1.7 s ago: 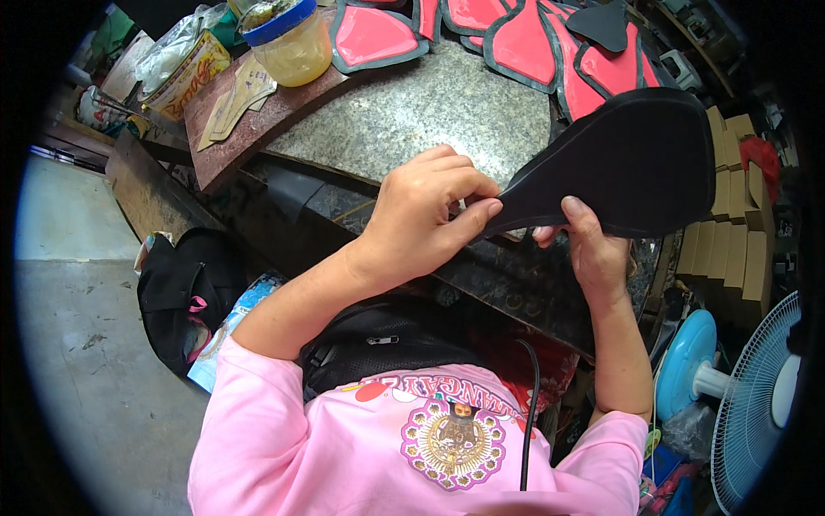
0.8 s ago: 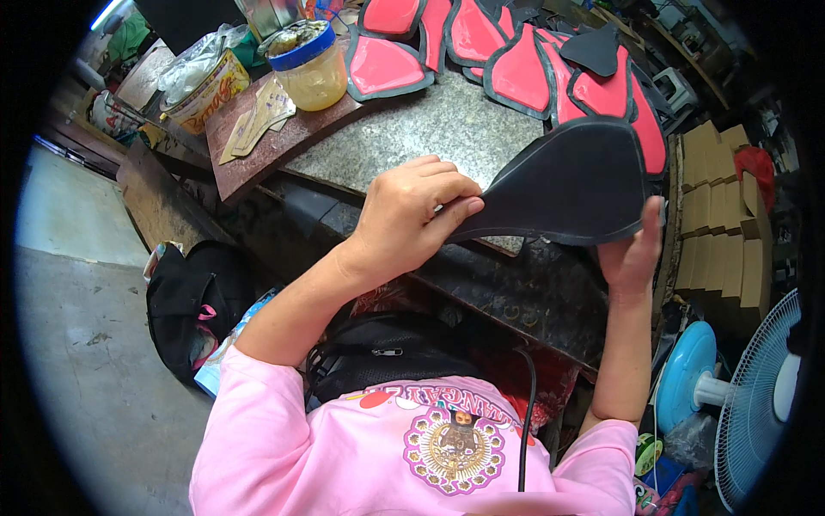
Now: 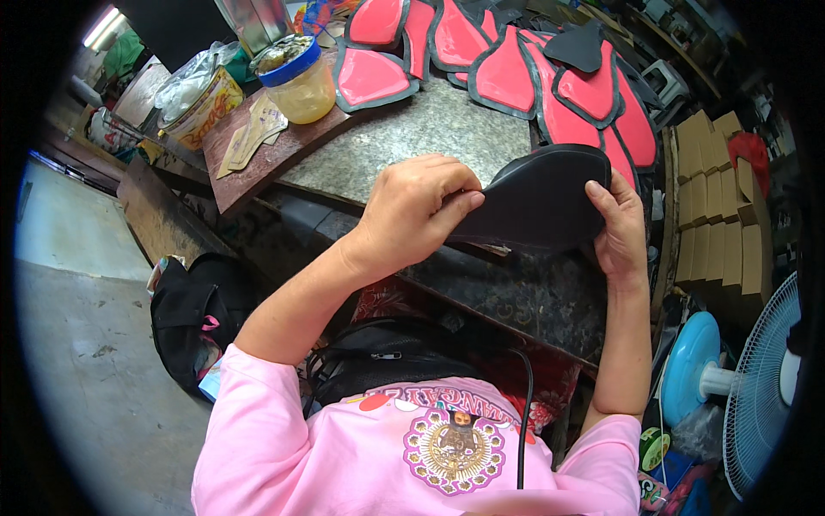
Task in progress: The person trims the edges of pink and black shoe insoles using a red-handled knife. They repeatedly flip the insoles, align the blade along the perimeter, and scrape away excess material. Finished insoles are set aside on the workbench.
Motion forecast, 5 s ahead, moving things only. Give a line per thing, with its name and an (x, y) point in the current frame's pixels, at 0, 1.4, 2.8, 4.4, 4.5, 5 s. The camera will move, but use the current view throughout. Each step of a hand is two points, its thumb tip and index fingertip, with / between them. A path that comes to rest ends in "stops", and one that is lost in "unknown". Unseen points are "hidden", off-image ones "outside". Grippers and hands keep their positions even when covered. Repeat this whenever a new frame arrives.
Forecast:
pink and black insole: (539, 200) (532, 209) (426, 200) (435, 239) (439, 236) (418, 229)
hammer: hidden hidden (549, 203) (495, 182) (528, 156) (569, 143)
left hand: (477, 199)/(471, 192) (499, 190)/(488, 186) (382, 202)/(395, 153) (386, 233)/(411, 211) (388, 232)/(413, 210) (370, 228)/(390, 210)
right hand: (591, 183)/(585, 164) (562, 197)/(557, 172) (562, 233)/(573, 202) (523, 202)/(515, 165) (544, 198)/(546, 153) (578, 178)/(582, 146)

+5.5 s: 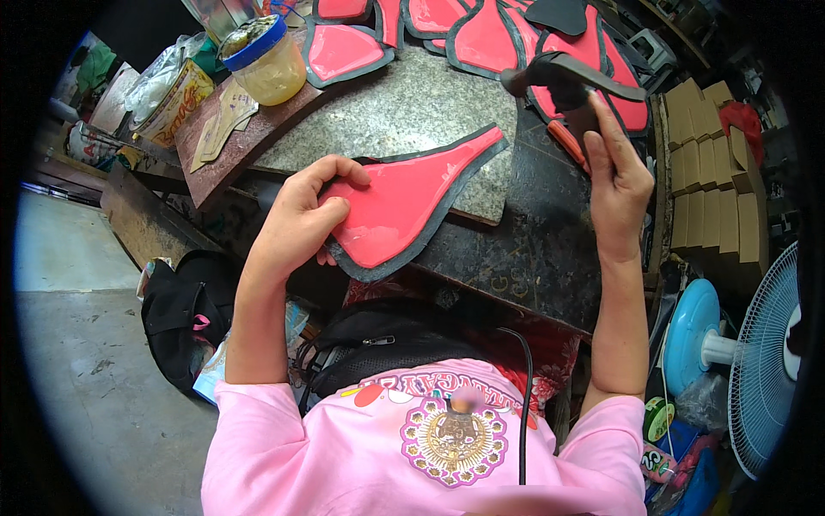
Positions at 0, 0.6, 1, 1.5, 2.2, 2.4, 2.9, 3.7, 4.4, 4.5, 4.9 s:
pink and black insole: (397, 204) (427, 160) (413, 156) (414, 155) (417, 130) (415, 136) (405, 140) stops
hammer: (574, 99) (609, 120) (600, 123) (600, 125) (609, 127) (627, 96) (572, 119) (579, 126) (551, 133) (561, 121) (532, 128)
left hand: (338, 213)/(358, 195) (357, 198)/(360, 117) (387, 198)/(392, 188) (379, 198)/(394, 186) (376, 155)/(383, 149) (381, 172)/(384, 169) (377, 173)/(380, 174) stops
right hand: (582, 133)/(590, 97) (614, 139)/(622, 114) (608, 145)/(618, 140) (593, 167)/(606, 162) (617, 147)/(629, 137) (638, 126)/(639, 118) (585, 159)/(586, 126) (601, 166)/(606, 130) (581, 163)/(583, 126) (579, 158)/(584, 119) (546, 175)/(544, 142)

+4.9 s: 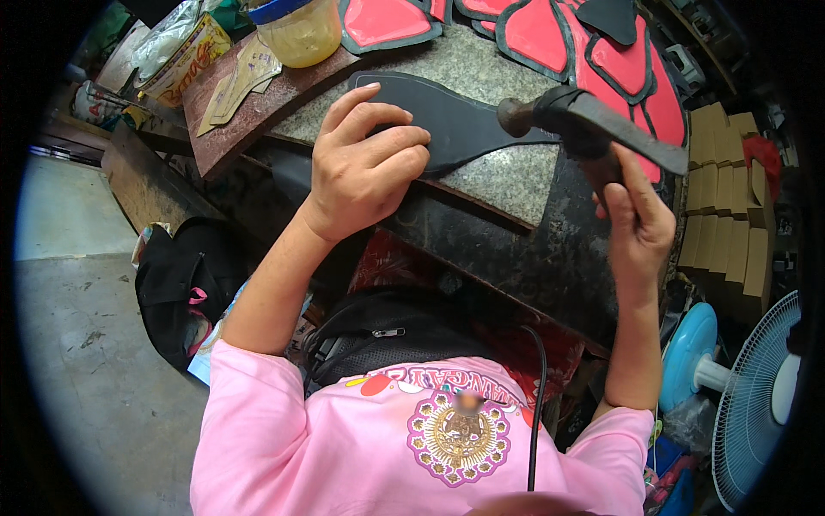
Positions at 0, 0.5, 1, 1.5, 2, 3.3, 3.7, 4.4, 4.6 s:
pink and black insole: (446, 125) (446, 126) (446, 125) (447, 125) (449, 125) (457, 120) (471, 119) (444, 91) (461, 99)
hammer: (586, 135) (581, 144) (565, 138) (592, 138) (583, 138) (655, 139) (661, 156) stops
red-handled knife: (624, 170) (624, 170) (624, 170) (624, 170) (624, 170) (624, 170) (628, 174) (696, 175) (719, 220)
left hand: (414, 156)/(412, 160) (403, 155)/(415, 155) (403, 155)/(415, 156) (409, 156)/(410, 158) (407, 159)/(418, 156) (400, 145)/(422, 128) (382, 144)/(412, 119) (371, 120)/(391, 96) (385, 138)/(394, 100)
right hand: (592, 186)/(595, 151) (590, 185)/(601, 144) (584, 178)/(588, 146) (609, 171)/(615, 141) (604, 176)/(607, 143) (662, 158)/(670, 139) (643, 210)/(649, 198) (682, 235)/(672, 225) (685, 230)/(680, 227)

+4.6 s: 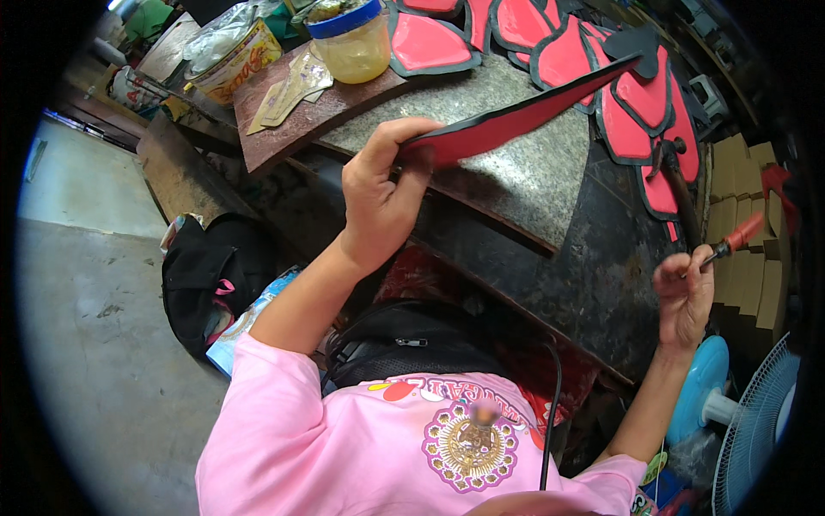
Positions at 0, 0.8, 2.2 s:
pink and black insole: (496, 126) (534, 210) (538, 200)
red-handled knife: (727, 244) (626, 124) (629, 123)
left hand: (427, 156)/(438, 122) (519, 162)/(524, 130) (534, 162)/(545, 133)
right hand: (697, 257)/(693, 255) (569, 132)/(568, 129) (577, 139)/(578, 139)

